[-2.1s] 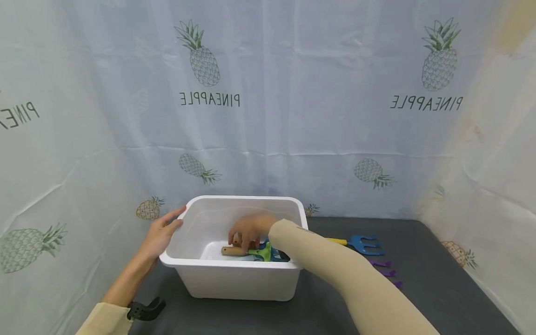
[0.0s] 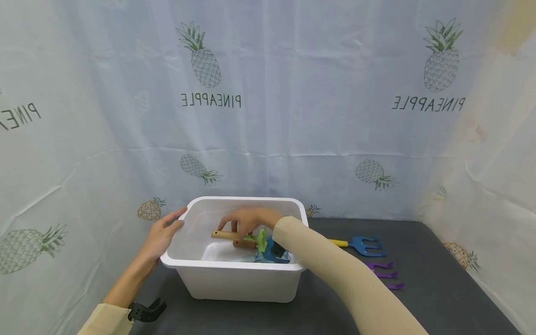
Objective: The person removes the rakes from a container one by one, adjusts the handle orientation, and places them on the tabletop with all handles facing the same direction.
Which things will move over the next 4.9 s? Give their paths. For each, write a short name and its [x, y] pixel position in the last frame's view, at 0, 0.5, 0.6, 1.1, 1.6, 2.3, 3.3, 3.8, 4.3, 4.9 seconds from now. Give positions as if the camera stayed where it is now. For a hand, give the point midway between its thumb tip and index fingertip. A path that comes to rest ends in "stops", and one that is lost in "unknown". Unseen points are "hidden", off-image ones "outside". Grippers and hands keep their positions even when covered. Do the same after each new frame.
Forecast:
green rake with wooden handle: [241, 237] [240, 232] [240, 232] [240, 229] [241, 226] [252, 213] [299, 211] [334, 223] [363, 240] [372, 269]
right hand: [226, 238] [225, 234] [225, 234] [224, 231] [225, 227] [235, 214] [279, 212] [313, 223] [342, 239] [355, 267]

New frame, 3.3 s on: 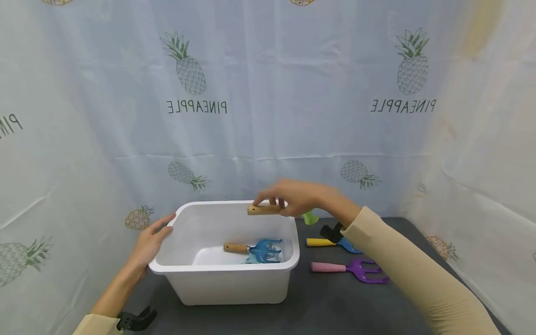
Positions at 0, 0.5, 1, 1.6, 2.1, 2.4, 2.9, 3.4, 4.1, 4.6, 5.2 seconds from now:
green rake with wooden handle: [284, 210] [317, 221] [343, 234] [356, 263] [357, 288] [355, 297] [355, 299] [355, 301] [353, 299] [347, 299] [347, 299]
right hand: [266, 213] [299, 222] [326, 236] [340, 263] [340, 286] [339, 298] [339, 302] [340, 302] [337, 302] [335, 298] [328, 269]

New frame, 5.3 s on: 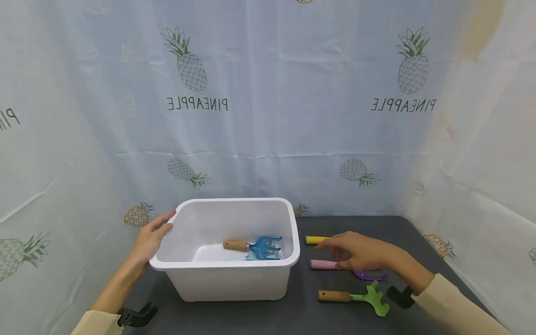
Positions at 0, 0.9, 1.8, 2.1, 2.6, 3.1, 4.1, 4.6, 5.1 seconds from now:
right hand: [327, 263] [302, 221] [254, 205] [243, 206] [236, 214] [230, 228] [231, 246] stops

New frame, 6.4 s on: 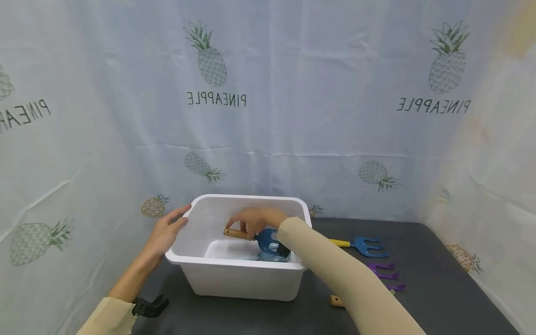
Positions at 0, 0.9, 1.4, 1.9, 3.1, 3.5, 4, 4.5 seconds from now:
blue rake with wooden handle: [257, 237] [255, 227] [266, 220] [273, 211] [363, 216] [389, 226] [409, 238] [425, 245]
right hand: [235, 238] [232, 225] [241, 217] [247, 207] [331, 210] [357, 220] [380, 228] [395, 237]

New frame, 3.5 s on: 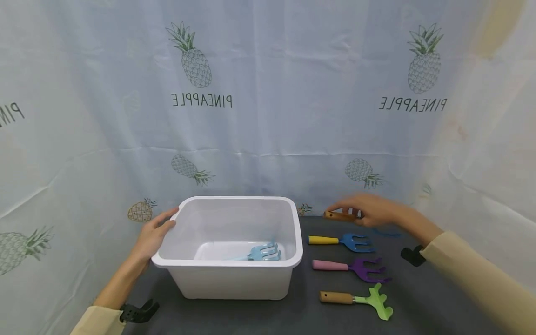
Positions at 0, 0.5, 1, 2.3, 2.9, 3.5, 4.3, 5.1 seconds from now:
blue rake with wooden handle: [364, 221] [384, 233] [401, 238] hidden [408, 249] stops
right hand: [343, 217] [365, 224] [379, 232] unknown

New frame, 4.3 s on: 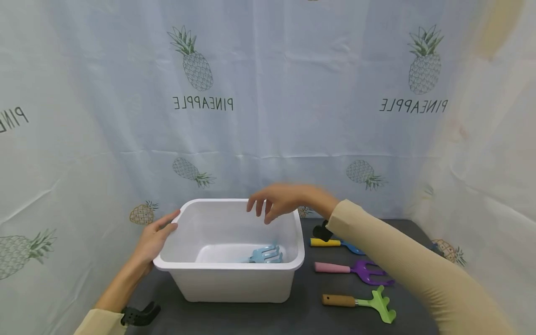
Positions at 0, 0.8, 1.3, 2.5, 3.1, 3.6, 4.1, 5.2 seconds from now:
pale blue plastic rake: [253, 259] [253, 259] [253, 259] [253, 259] [253, 259] [252, 258] [248, 254] [245, 244]
right hand: [255, 220] [239, 240] [238, 257] [253, 257] [257, 256] [253, 262] [248, 260] [241, 252]

